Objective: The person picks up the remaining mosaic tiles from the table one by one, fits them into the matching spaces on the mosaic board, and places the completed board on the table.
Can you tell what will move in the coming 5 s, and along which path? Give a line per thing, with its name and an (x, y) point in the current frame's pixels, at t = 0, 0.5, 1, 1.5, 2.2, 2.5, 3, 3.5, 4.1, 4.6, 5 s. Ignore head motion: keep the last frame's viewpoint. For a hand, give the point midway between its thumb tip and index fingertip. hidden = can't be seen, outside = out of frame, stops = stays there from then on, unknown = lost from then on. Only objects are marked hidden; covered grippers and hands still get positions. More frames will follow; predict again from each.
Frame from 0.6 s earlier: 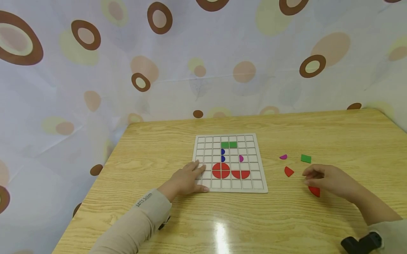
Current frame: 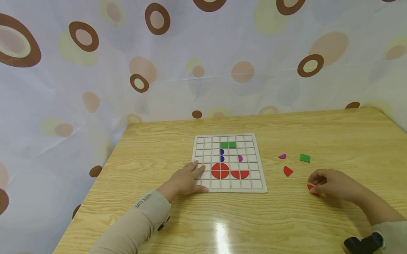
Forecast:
red quarter-circle tile: (312, 188) (311, 187) (311, 186) (304, 179) (288, 170) (280, 169) (268, 167) (262, 163) (252, 162) (247, 163) (244, 164)
right hand: (308, 184) (309, 187) (309, 187) (303, 178) (287, 170) (278, 168) (266, 167) (260, 164) (254, 161) (248, 162) (245, 162)

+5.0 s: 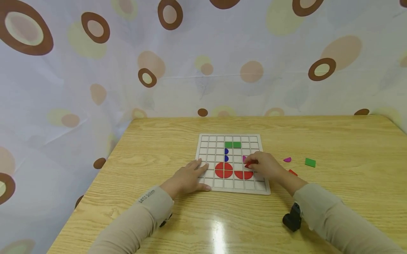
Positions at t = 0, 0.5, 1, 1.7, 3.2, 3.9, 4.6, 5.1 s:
right hand: (250, 163) (248, 163) (250, 164) (251, 165) (266, 163) (284, 163) (291, 170) (290, 174)

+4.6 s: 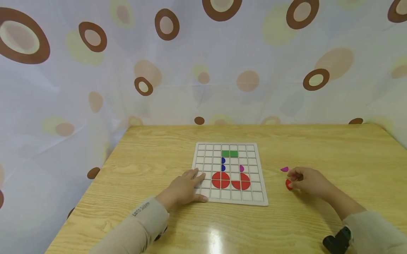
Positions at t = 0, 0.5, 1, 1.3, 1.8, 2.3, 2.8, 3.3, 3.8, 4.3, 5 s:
red quarter-circle tile: (288, 184) (289, 184) (289, 183) (286, 183) (280, 185) (265, 180) (251, 175) (243, 173) (238, 175) (236, 176) (236, 177)
right hand: (288, 179) (288, 182) (287, 182) (285, 181) (278, 179) (267, 173) (255, 169) (247, 169) (242, 170) (240, 171) (239, 173)

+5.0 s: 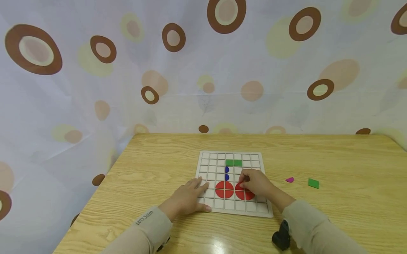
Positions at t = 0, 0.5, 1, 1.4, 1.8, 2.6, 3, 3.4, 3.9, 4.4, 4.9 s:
right hand: (243, 182) (243, 182) (243, 183) (242, 183) (242, 181) (254, 180) (263, 181) (272, 182) (285, 181) (293, 179) (291, 179)

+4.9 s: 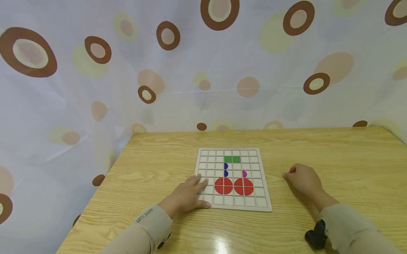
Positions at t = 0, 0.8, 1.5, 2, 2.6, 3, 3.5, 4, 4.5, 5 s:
magenta semicircle tile: (289, 173) (291, 171) (278, 170) (265, 169) (254, 165) (248, 162) (245, 164) stops
right hand: (288, 173) (290, 172) (280, 169) (267, 165) (256, 161) (251, 159) (248, 159) (248, 160) stops

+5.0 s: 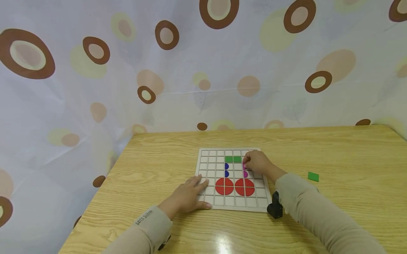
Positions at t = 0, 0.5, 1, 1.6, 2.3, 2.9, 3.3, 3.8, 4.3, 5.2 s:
right hand: (248, 163) (247, 163) (248, 163) (249, 163) (261, 165) (276, 169) (293, 170) (307, 171) (312, 173) (310, 175)

